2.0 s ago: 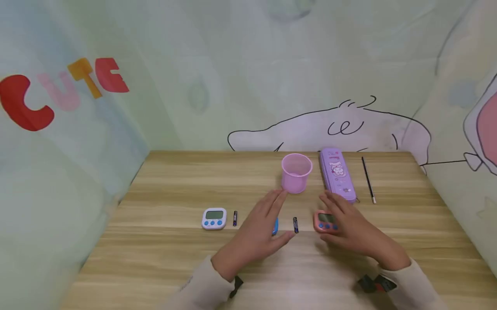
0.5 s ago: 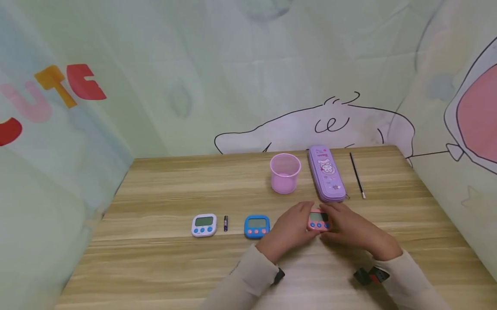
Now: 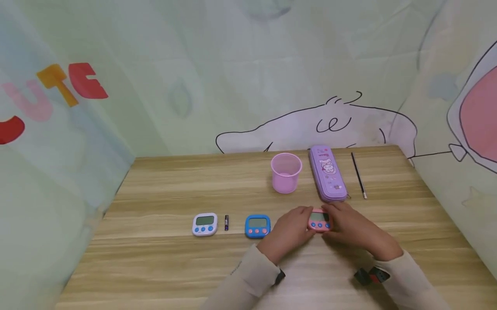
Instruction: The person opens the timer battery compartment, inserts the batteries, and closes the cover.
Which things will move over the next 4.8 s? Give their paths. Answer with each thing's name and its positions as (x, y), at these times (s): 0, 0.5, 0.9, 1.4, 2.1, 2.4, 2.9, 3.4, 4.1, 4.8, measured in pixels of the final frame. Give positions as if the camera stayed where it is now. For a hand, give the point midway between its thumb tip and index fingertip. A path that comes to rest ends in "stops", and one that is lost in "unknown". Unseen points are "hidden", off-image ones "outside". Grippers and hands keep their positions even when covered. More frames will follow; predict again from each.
pink digital timer: (319, 220) (319, 220) (319, 220) (320, 219) (308, 220) (299, 223) (283, 225) (275, 225) (272, 228) (270, 230)
left hand: (303, 217) (300, 215) (300, 215) (301, 213) (290, 215) (281, 218) (265, 221) (256, 219) stops
right hand: (312, 220) (314, 219) (313, 219) (313, 217) (302, 219) (294, 222) (279, 224) (270, 223) (268, 228) (267, 231)

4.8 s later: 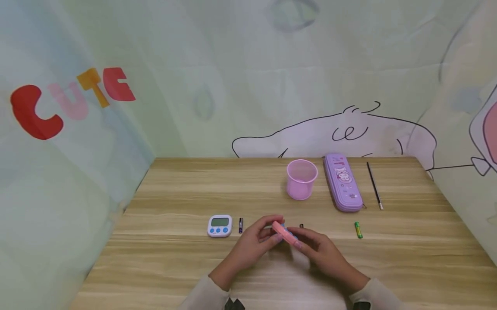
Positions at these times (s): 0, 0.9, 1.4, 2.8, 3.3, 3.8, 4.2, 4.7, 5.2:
pink digital timer: (285, 233) (284, 242) (283, 246) (285, 252) (287, 257) (287, 259) stops
pink battery cover: hidden hidden hidden (295, 252) (296, 257) (297, 261) hidden hidden hidden
left hand: (272, 225) (272, 232) (269, 238) (268, 242) (271, 249) (272, 251) (271, 251) stops
right hand: (281, 234) (281, 243) (281, 245) (284, 239) (283, 241) (279, 244) stops

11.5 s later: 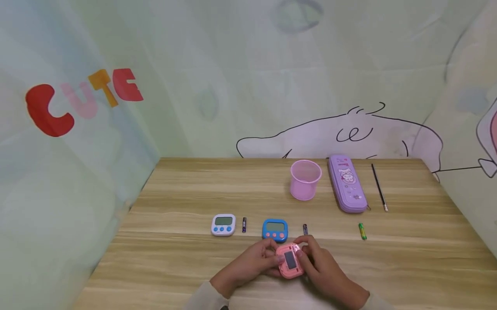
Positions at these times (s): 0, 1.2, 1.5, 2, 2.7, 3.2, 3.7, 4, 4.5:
pink battery cover: (300, 257) (305, 257) (308, 258) (312, 261) (312, 263) stops
right hand: (285, 246) (294, 244) (297, 246) (299, 248) (300, 250) (304, 244) (326, 231) (339, 227) (350, 230)

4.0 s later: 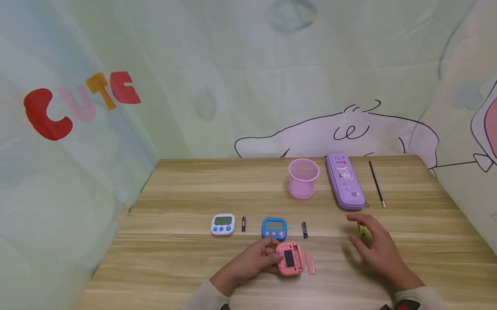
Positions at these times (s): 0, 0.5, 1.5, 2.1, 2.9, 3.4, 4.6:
green and yellow battery: (361, 230) (361, 230) (362, 229) (351, 229) (325, 238) (305, 251) (298, 261)
right hand: (337, 225) (349, 227) (348, 227) (339, 228) (313, 235) (295, 248) (287, 259)

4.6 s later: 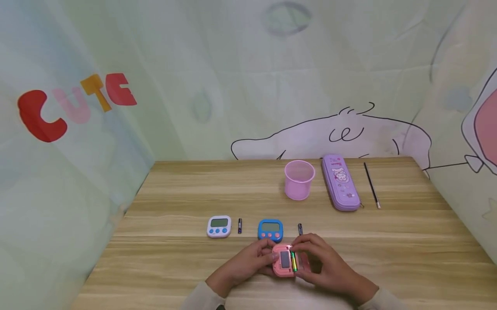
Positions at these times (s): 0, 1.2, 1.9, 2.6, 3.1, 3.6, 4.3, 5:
right hand: (283, 260) (283, 254) (282, 257) (281, 259) (283, 258) (287, 255) (294, 255) (295, 260)

